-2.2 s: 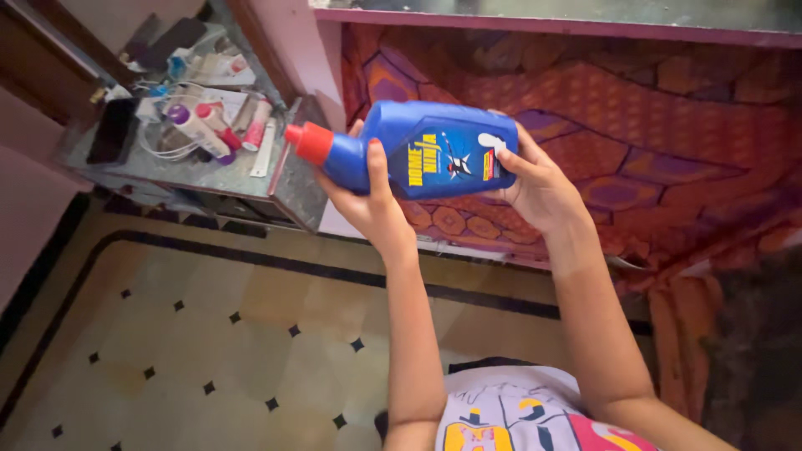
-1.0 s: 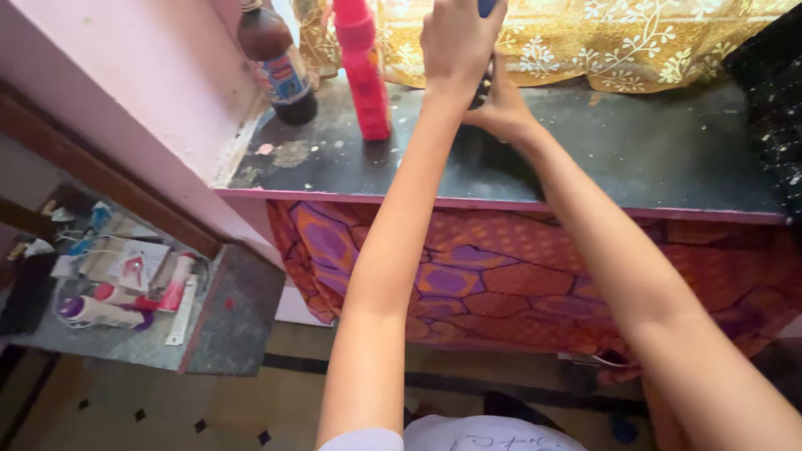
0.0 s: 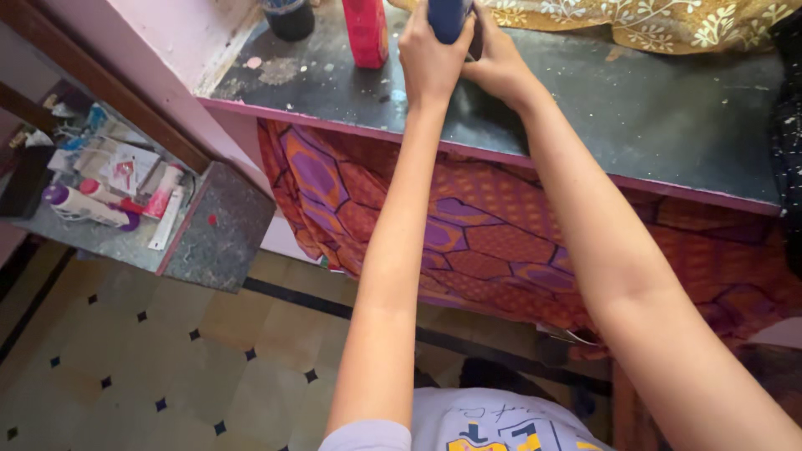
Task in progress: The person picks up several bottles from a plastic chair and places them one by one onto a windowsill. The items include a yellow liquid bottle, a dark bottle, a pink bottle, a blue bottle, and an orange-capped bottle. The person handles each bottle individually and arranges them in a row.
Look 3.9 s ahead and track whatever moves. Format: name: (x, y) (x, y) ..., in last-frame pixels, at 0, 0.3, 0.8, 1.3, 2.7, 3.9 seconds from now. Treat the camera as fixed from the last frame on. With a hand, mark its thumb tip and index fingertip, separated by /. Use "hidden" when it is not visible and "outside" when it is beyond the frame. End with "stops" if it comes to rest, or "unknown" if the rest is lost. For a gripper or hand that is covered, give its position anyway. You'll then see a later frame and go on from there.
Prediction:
large blue cleaner bottle with red cap: (451, 19) outside outside outside outside outside
left hand: (470, 18)/(436, 1) (469, 23)/outside (474, 16)/outside (473, 13)/outside (438, 28)/outside (477, 16)/outside
right hand: (448, 69)/outside (449, 73)/outside (448, 73)/outside (447, 74)/outside (443, 60)/outside (456, 53)/outside

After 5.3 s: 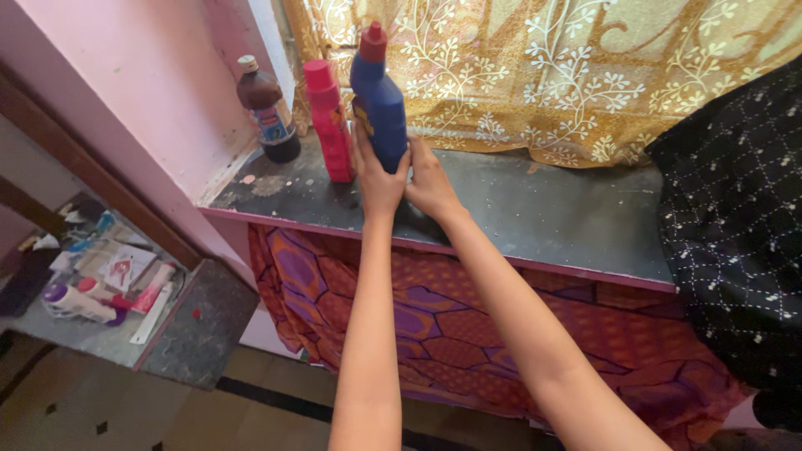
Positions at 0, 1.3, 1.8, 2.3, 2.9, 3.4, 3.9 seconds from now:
large blue cleaner bottle with red cap: (380, 113) (375, 131) (377, 142) (370, 145) hidden hidden hidden
left hand: (408, 150)/(353, 120) (386, 215)/(365, 185) (387, 222)/(364, 194) (370, 259)/(339, 228) outside outside outside
right hand: (400, 170)/(405, 135) (377, 194)/(377, 151) (386, 189)/(414, 142) (395, 176)/(421, 142) (296, 302)/(279, 290) outside outside

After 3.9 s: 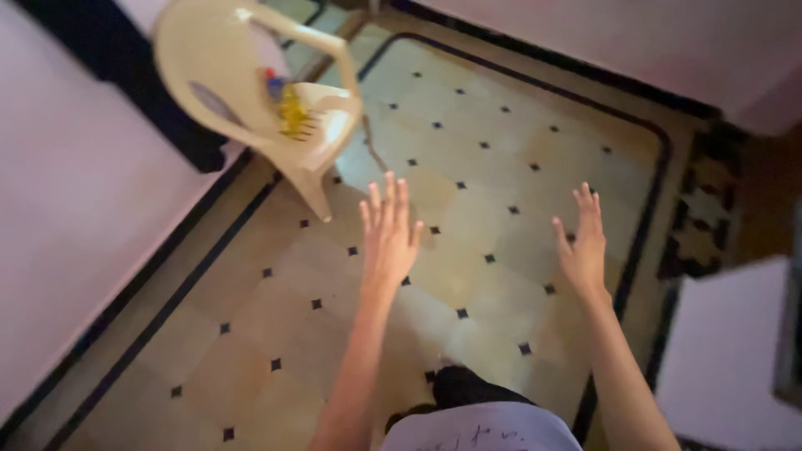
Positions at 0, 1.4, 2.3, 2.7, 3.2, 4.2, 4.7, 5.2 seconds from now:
clear soap bottle with orange pump: hidden hidden (261, 30) (261, 30) (261, 30) (278, 73) (284, 90) (278, 87)
left hand: (419, 220)/(398, 179) (233, 62)/(208, 28) (212, 8)/outside outside (260, 42)/(258, 24) (297, 89)/(299, 87) (287, 110)/(280, 95) (294, 111)/(288, 102)
right hand: (555, 220)/(579, 187) (277, 40)/(278, 17) outside outside (273, 41)/(276, 28) (291, 79)/(293, 68) (286, 72)/(289, 60) (278, 69)/(278, 58)

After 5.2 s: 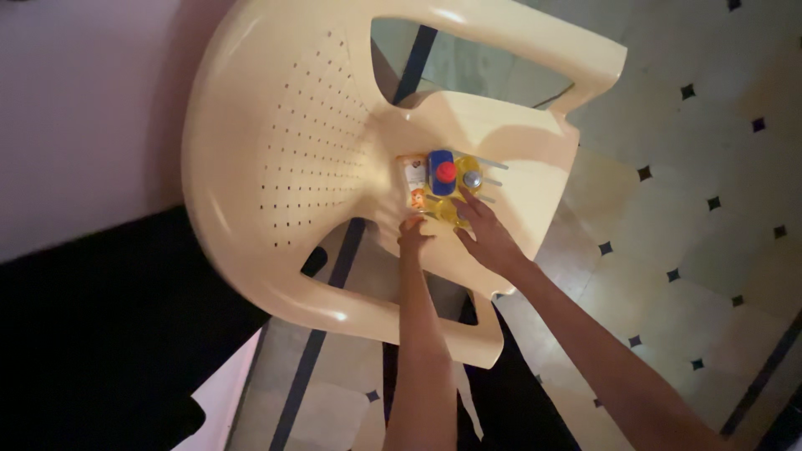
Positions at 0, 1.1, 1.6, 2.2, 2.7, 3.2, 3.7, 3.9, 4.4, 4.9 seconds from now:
clear soap bottle with orange pump: (414, 189) (394, 220) (458, 284) outside hidden hidden hidden hidden hidden hidden
left hand: (444, 231)/(429, 207) (400, 198)/(391, 203) (477, 239)/(445, 228) unknown
right hand: (456, 231)/(452, 199) (472, 247)/(477, 204) (452, 294)/(479, 209) outside outside unknown

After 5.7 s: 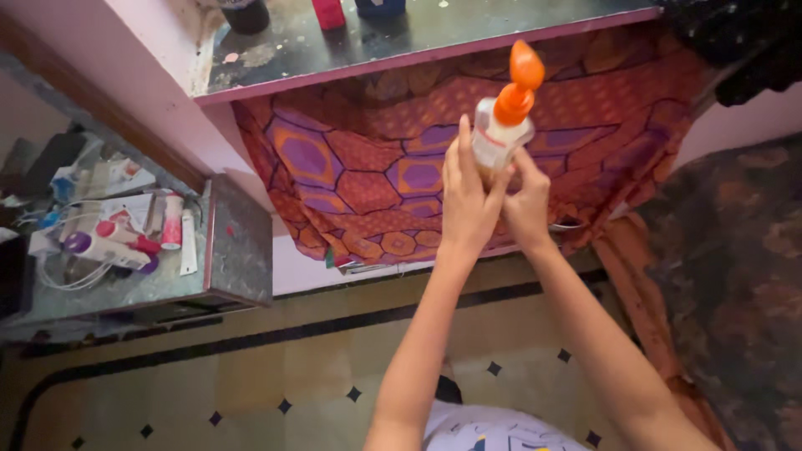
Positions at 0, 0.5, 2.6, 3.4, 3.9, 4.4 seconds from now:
clear soap bottle with orange pump: (499, 135) outside outside outside outside outside
left hand: (514, 168)/(461, 120) (522, 11)/outside outside outside outside outside
right hand: (483, 172)/(493, 151) (499, 11)/outside unknown

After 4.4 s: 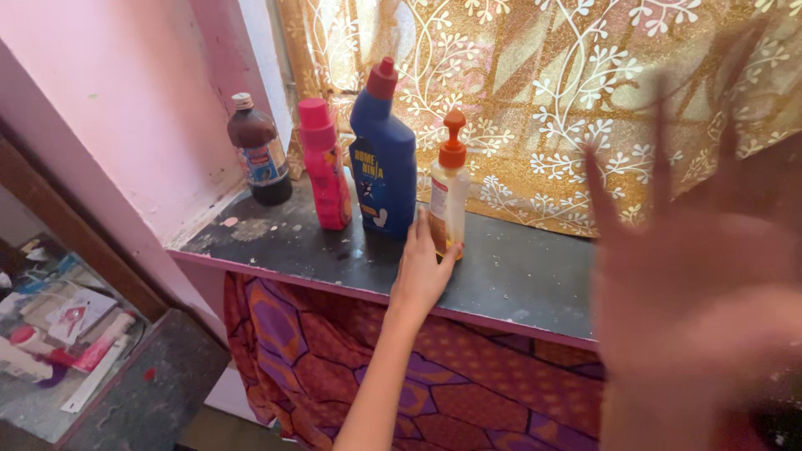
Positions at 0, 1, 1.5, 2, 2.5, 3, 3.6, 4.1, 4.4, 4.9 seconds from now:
clear soap bottle with orange pump: (447, 202) (446, 201) (451, 207) (439, 208) (435, 213) (436, 209) (444, 213) (437, 224) (437, 224) hidden
left hand: (459, 244)/(418, 206) (441, 251)/(417, 211) (440, 254)/(421, 214) (436, 264)/(409, 224) (428, 271)/(401, 230) (433, 270)/(402, 226) (435, 274)/(414, 233) (430, 344)/(417, 308) (330, 437)/(293, 398) outside
right hand: (664, 218)/(711, 108) (444, 235)/(456, 211) (447, 245)/(456, 219) (442, 239)/(449, 215) (438, 248)/(451, 215) (441, 247)/(458, 208) (441, 260)/(459, 222) (442, 266)/(491, 210) (366, 359)/(390, 307) outside

